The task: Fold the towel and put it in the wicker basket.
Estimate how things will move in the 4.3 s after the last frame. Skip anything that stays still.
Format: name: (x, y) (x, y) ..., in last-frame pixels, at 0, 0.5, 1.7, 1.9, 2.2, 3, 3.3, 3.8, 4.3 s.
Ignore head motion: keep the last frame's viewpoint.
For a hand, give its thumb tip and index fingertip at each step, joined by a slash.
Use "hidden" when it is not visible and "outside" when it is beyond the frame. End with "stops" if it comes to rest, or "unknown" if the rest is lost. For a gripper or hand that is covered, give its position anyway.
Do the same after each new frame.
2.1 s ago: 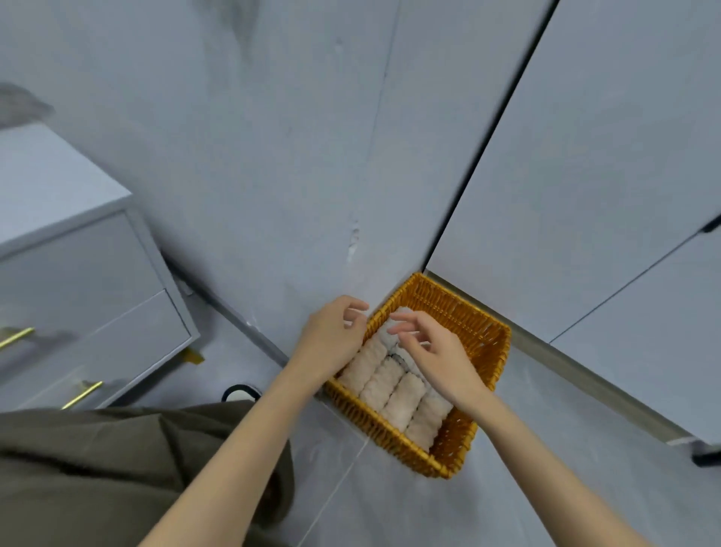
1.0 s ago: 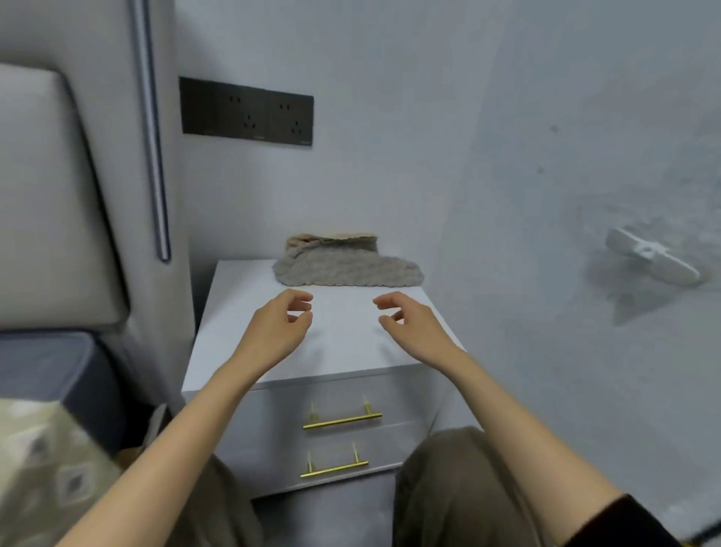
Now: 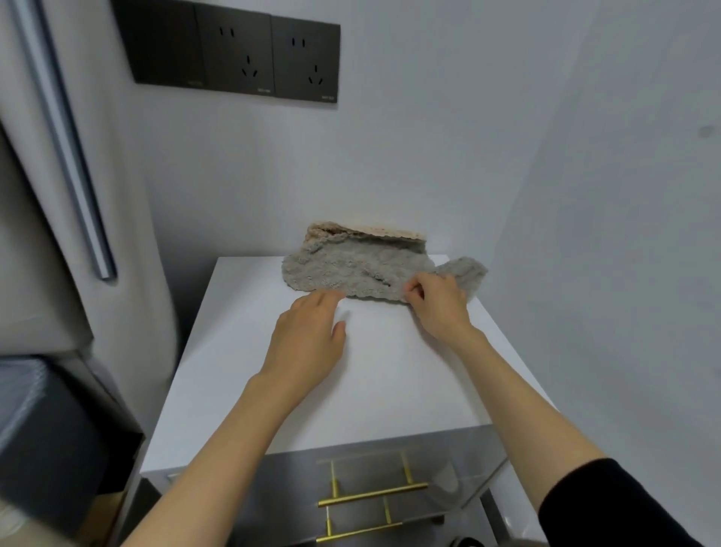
grey textured towel: (370, 271) (373, 340) (397, 330) (415, 319) (407, 301) (388, 372) (399, 351) (397, 301) (369, 352)
beige textured towel: (360, 233) (376, 284) (381, 293) stops
left hand: (340, 313)/(344, 283) (346, 323)/(341, 287) (370, 331)/(354, 301) (355, 346)/(345, 321) (318, 279)/(322, 286) (344, 369)/(320, 318) (316, 332)/(323, 316) (287, 283)/(288, 291) (284, 304)/(276, 310)
right hand: (415, 289)/(405, 297) (418, 339)/(418, 339) (435, 291)/(419, 295) (486, 268)/(459, 259) (530, 267)/(524, 273) (483, 378)/(515, 335) (528, 329)/(519, 309) (560, 288)/(542, 296) (474, 309)/(467, 314)

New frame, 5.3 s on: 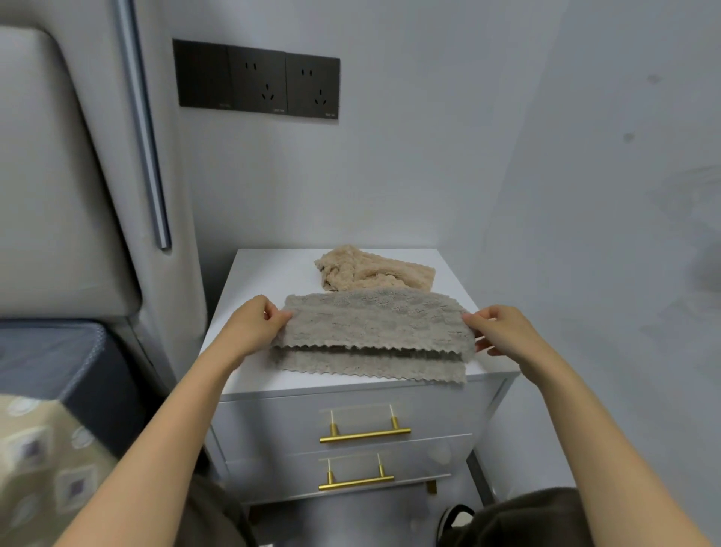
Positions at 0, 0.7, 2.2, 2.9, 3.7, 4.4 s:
grey textured towel: (374, 330) (368, 339) (384, 333) (390, 336) (357, 332) (364, 324)
left hand: (291, 307)/(276, 325) (293, 314)/(273, 305) (368, 331)/(357, 297) (333, 302)/(327, 303) (339, 351)/(339, 369) (346, 420)/(366, 343)
right hand: (463, 314)/(467, 328) (440, 331)/(471, 350) (453, 301)/(458, 307) (463, 300)/(460, 306) (360, 249)/(344, 224) (402, 369)/(379, 340)

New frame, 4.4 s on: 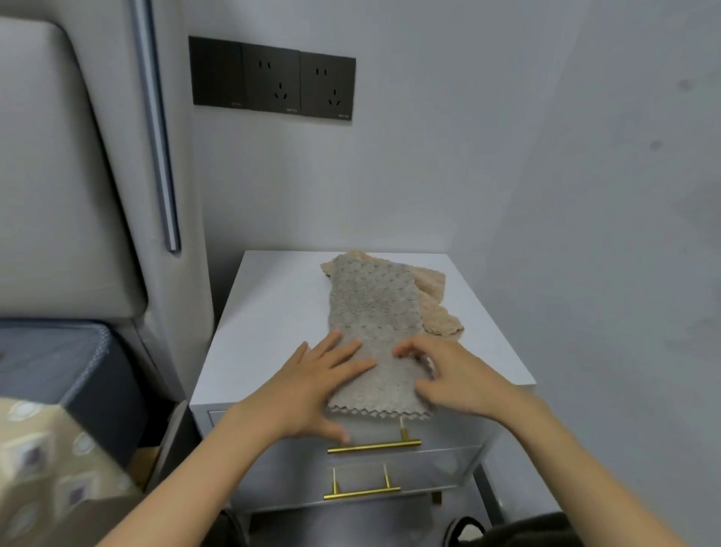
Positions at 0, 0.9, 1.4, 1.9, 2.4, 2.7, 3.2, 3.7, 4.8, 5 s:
left hand: (357, 432)/(378, 352) (352, 365)/(331, 384) (343, 362)/(339, 354) (357, 382)/(368, 364) (344, 366)/(360, 357) (342, 354)/(341, 366) (343, 358)/(357, 349) (361, 392)/(368, 367) (339, 348)/(337, 342) (342, 357)/(364, 351)
right hand: (415, 380)/(391, 349) (422, 360)/(454, 385) (426, 360)/(443, 355) (419, 390)/(400, 369) (433, 373)/(414, 360) (434, 359)/(432, 371) (431, 349)/(432, 340) (407, 382)/(395, 359) (414, 348)/(422, 345) (411, 350)/(404, 344)

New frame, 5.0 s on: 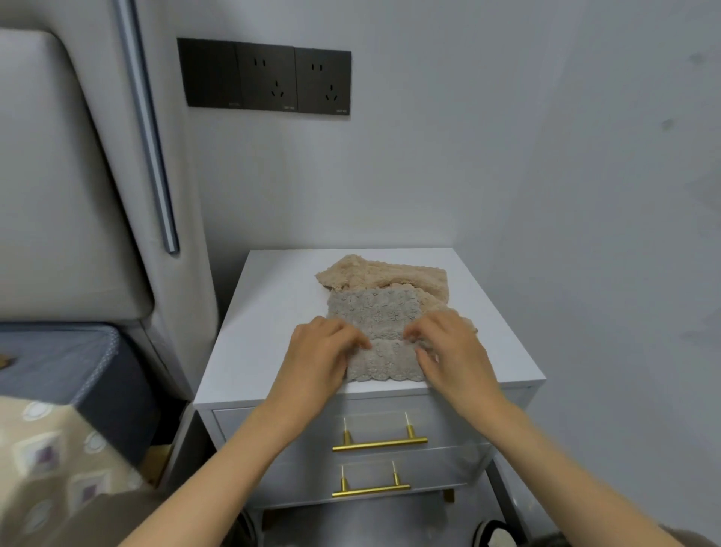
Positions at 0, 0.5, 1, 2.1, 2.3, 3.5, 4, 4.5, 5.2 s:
grey textured towel: (380, 333) (376, 331) (378, 354) (378, 353) (379, 358) (460, 364) outside outside outside
left hand: (344, 354)/(366, 348) (343, 371)/(364, 344) (342, 351)/(325, 373) (347, 358)/(358, 339) (350, 343)/(351, 345) (424, 328)/(413, 323) outside/(702, 438) outside outside
right hand: (413, 346)/(406, 341) (410, 373)/(390, 346) (409, 346)/(406, 336) (413, 357)/(397, 332) (411, 347)/(411, 360) (490, 356)/(495, 356) outside/(667, 476) outside outside

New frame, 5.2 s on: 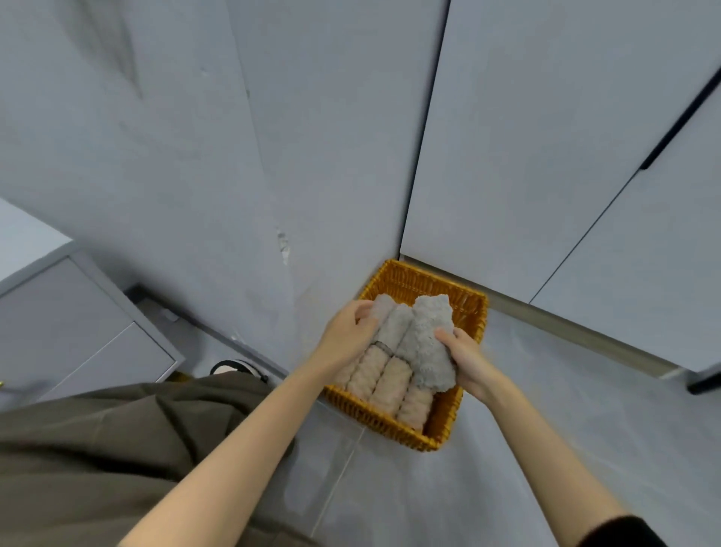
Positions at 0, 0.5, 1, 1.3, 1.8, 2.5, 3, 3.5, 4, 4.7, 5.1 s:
grey textured towel: (429, 342) (439, 350) (438, 344) (436, 344) (437, 352) (428, 370) (428, 370) hidden hidden hidden hidden
left hand: (378, 313)/(374, 299) (367, 341)/(375, 332) (372, 334)/(380, 328) (373, 330)/(381, 324) (376, 331)/(383, 324) (345, 297)/(354, 284) (120, 250)/(130, 224) outside outside outside outside
right hand: (432, 329)/(424, 327) (443, 340)/(453, 350) (442, 343)/(459, 334) (439, 352)/(447, 330) (446, 372)/(448, 339) (385, 310)/(373, 291) (180, 279)/(151, 256) outside outside outside outside

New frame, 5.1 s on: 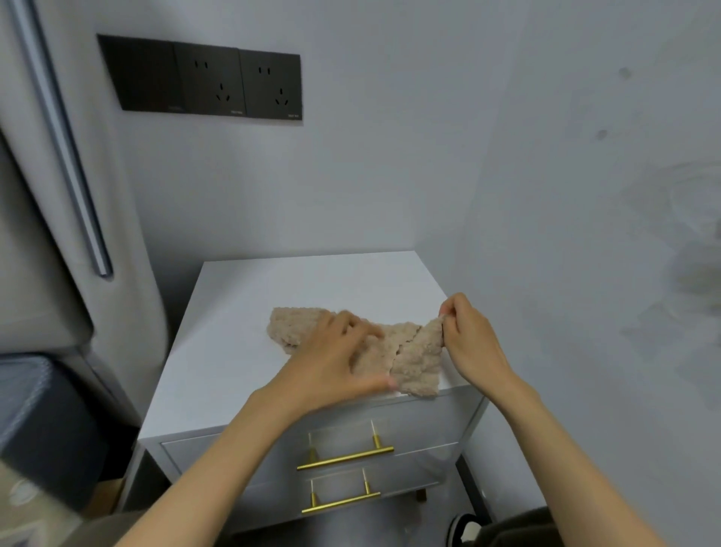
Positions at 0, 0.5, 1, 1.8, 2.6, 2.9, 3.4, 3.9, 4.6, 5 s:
beige textured towel: (377, 350) (382, 359) (362, 373) (358, 331) (361, 337) (363, 357) (367, 350) (362, 357) (370, 352) (369, 316)
left hand: (392, 376)/(383, 333) (331, 306)/(332, 330) (308, 346)/(299, 363) (299, 298)/(298, 312) (276, 334)/(270, 315) (298, 336)/(277, 315) (284, 327)/(281, 294) (279, 333)/(277, 316) (302, 359)/(290, 346) (352, 373)/(342, 336)
right hand: (452, 313)/(442, 320) (423, 360)/(437, 347) (411, 365)/(395, 346) (405, 300)/(404, 289) (454, 343)/(456, 352) (445, 348)/(449, 360) (445, 318)/(437, 324) (445, 321)/(444, 330) (455, 301)/(452, 295) (404, 256)/(400, 232)

